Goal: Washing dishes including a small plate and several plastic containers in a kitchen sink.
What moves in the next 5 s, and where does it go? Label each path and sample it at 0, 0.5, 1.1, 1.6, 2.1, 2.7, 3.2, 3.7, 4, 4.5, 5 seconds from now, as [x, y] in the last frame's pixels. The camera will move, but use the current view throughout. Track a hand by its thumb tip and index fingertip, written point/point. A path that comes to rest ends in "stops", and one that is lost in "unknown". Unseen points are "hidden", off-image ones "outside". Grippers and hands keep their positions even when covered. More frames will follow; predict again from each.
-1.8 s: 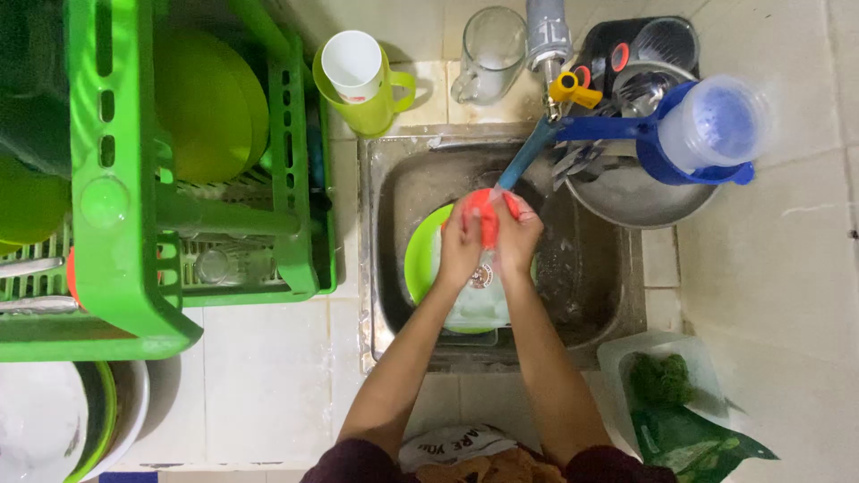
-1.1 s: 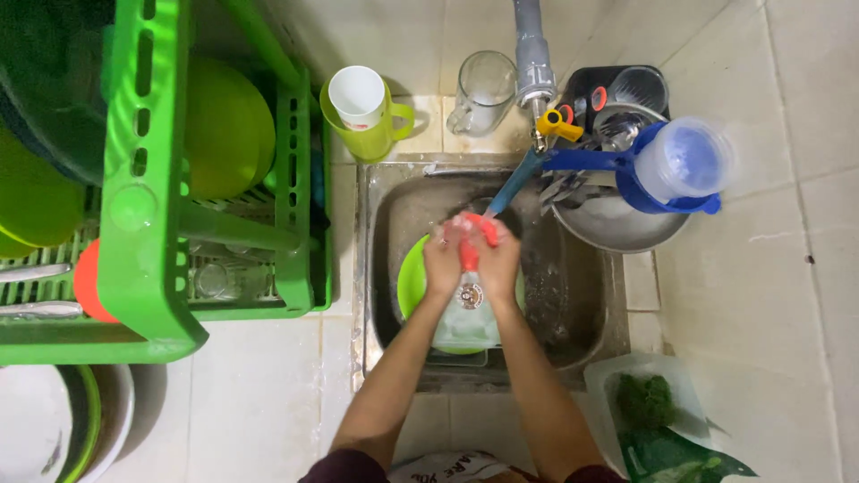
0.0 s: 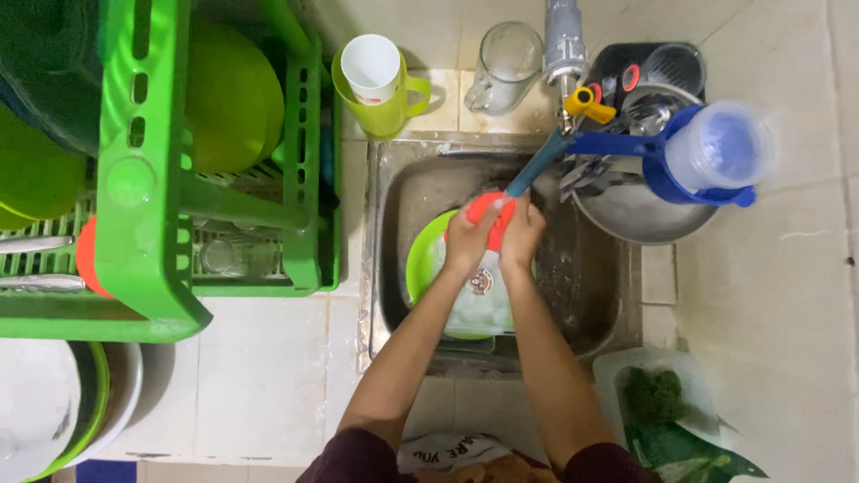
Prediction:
small round red lid: [491, 217] [477, 215] [405, 276] [100, 322] [86, 266] stops
small round red lid: [451, 247] [451, 247] [451, 247] [451, 247] [467, 239] [479, 224] [479, 228] [477, 228] [487, 211] [492, 214] [498, 223]
left hand: [499, 203]/[497, 198] [477, 209]/[474, 215] [376, 300]/[395, 295] outside/[23, 393] [349, 359]/[339, 363] [470, 214]/[477, 226] [467, 221]/[475, 210] [471, 223]/[484, 216] [468, 206]/[479, 202] [476, 203]/[485, 205] [482, 215]/[493, 209]
right hand: [522, 191]/[504, 205] [497, 211]/[494, 200] [403, 316]/[411, 251] [263, 357]/[241, 308] [472, 247]/[492, 220] [493, 210]/[498, 197] [494, 212]/[490, 203] [493, 210]/[482, 203] [484, 210]/[471, 206] [501, 198]/[497, 200] [532, 196]/[510, 199]

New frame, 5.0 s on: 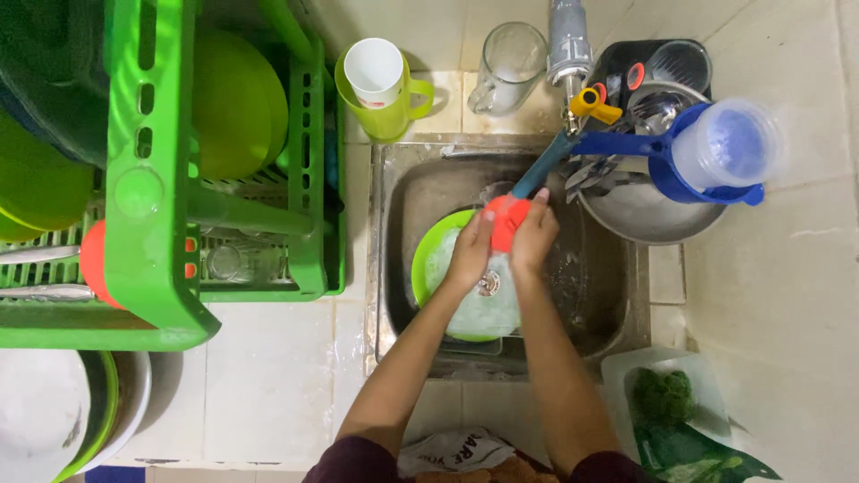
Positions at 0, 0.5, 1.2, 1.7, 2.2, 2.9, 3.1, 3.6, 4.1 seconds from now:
small round red lid: [506, 223] [493, 219] [486, 222] [486, 225] [486, 223] [471, 231] [477, 237] [405, 220] [74, 329]
left hand: [490, 215]/[501, 209] [485, 241]/[496, 226] [479, 209]/[468, 224] [473, 207]/[472, 207] [466, 213]/[480, 222] [453, 215]/[468, 224] [458, 235]/[457, 246] [388, 353]/[357, 316] [354, 373]/[353, 358]
right hand: [541, 195]/[518, 198] [505, 209]/[496, 198] [491, 206]/[495, 193] [498, 209]/[492, 199] [505, 206]/[509, 183] [484, 217]/[474, 206] [496, 215]/[480, 208] [410, 246]/[419, 206] outside

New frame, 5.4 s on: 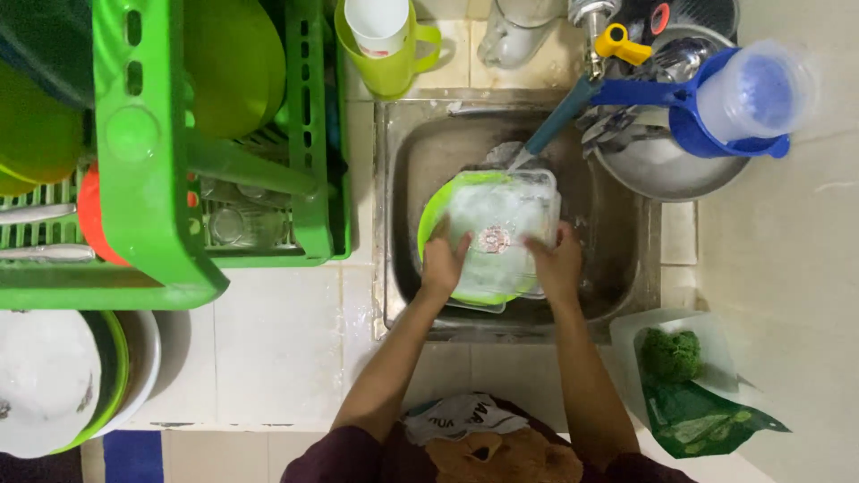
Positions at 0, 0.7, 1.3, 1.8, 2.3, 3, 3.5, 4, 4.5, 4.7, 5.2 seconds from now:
plain clear rectangular plastic lid: [501, 236] [484, 224] [491, 202] [500, 220] [511, 210] [521, 216] [491, 219] [491, 219] [489, 217] [490, 222] [478, 196]
left hand: [471, 235]/[446, 214] [454, 206]/[434, 214] [461, 222]/[467, 178] [535, 278]/[533, 210] [462, 158]/[464, 174] [474, 165]/[484, 184] [468, 214]/[480, 165] [442, 196]/[472, 183] [433, 199]/[464, 177] [429, 200]/[460, 178] [420, 184]/[451, 160]
right hand: [522, 236]/[543, 228] [524, 218]/[556, 194] [465, 212]/[459, 175] [556, 209]/[532, 193] [565, 237]/[553, 202] [558, 243]/[556, 221] [529, 233]/[535, 212] [461, 193]/[493, 158] [485, 172]/[516, 146] [473, 204]/[479, 167] [453, 219]/[452, 177]

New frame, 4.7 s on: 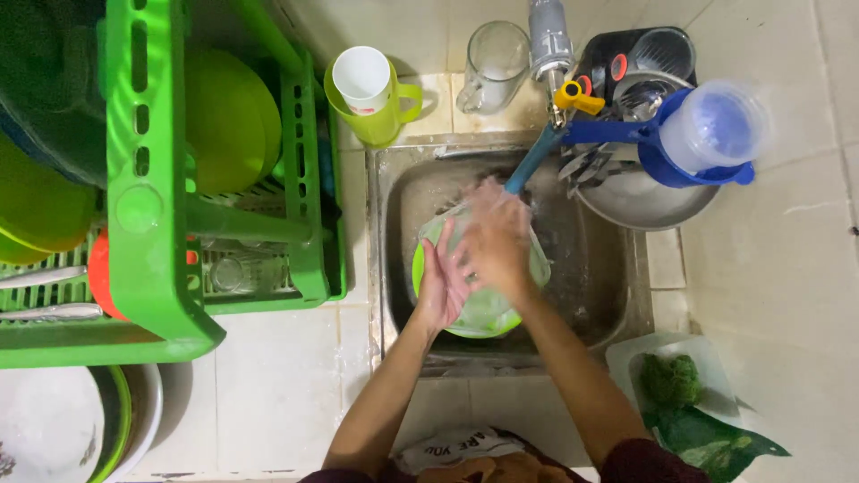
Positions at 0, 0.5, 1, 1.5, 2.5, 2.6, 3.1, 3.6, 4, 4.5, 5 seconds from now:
plain clear rectangular plastic lid: [483, 258] [470, 233] [488, 241] [454, 260] [508, 254] [505, 253] [446, 243] [474, 262] [517, 250] [481, 253] [437, 246]
left hand: [422, 240]/[452, 218] [413, 226]/[443, 201] [447, 229]/[460, 223] [440, 264]/[436, 220] [466, 206]/[479, 207] [471, 222]/[477, 202] [423, 236]/[422, 193] [476, 292]/[509, 262] [497, 219]/[469, 205] [452, 217]/[453, 197] [415, 252]/[391, 198]
right hand: [466, 242]/[470, 205] [447, 257]/[444, 217] [520, 244]/[528, 222] [476, 205]/[472, 215] [550, 251]/[558, 223] [546, 249]/[556, 223] [473, 206]/[472, 212] [534, 226]/[497, 240] [555, 253]/[550, 223] [529, 248]/[535, 228] [471, 238]/[468, 247]

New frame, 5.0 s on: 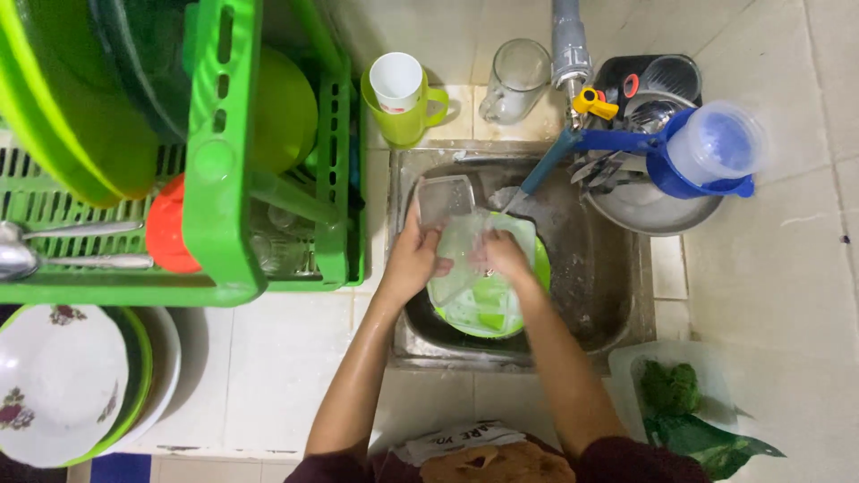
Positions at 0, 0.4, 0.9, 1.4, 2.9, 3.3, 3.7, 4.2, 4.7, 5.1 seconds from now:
clear plastic lid with round sticker: [485, 271] [485, 271] [485, 271] hidden [484, 251] [472, 246] [494, 250] [514, 254] [509, 259] [512, 252]
left hand: [439, 234]/[421, 182] [452, 244]/[417, 200] [550, 258]/[562, 203] unknown
right hand: [484, 236]/[479, 245] [482, 333]/[486, 265] unknown

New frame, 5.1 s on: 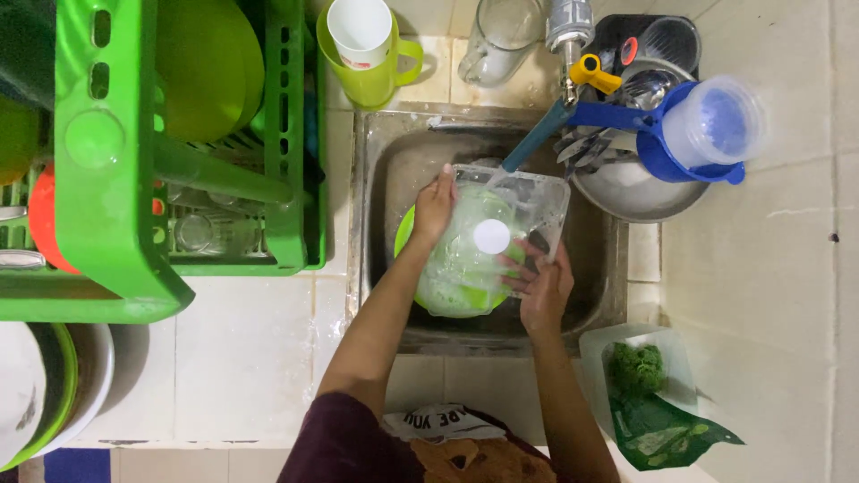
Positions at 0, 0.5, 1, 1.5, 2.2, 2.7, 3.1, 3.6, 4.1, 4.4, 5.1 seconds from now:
clear plastic lid with round sticker: [491, 236] [459, 211] [441, 226] [440, 250] [472, 230] [437, 227] [430, 237] [428, 248] [480, 237] stops
left hand: [449, 172]/[458, 194] [422, 217]/[432, 200] [404, 230]/[407, 214] [402, 256]/[405, 243] [423, 217]/[433, 215] [404, 233]/[396, 206] [396, 243]/[386, 218] [410, 279]/[440, 251] [442, 187]/[439, 195] [459, 184]/[458, 200] [448, 172]/[453, 200]
right hand: [545, 256]/[546, 228] [496, 226]/[489, 224] [490, 230]/[488, 250] [486, 218]/[473, 221] [532, 223]/[538, 193] [487, 187]/[474, 211] [478, 195]/[469, 216] [533, 196]/[483, 210] [539, 260]/[552, 228] [546, 252]/[554, 227] [547, 250]/[553, 228]

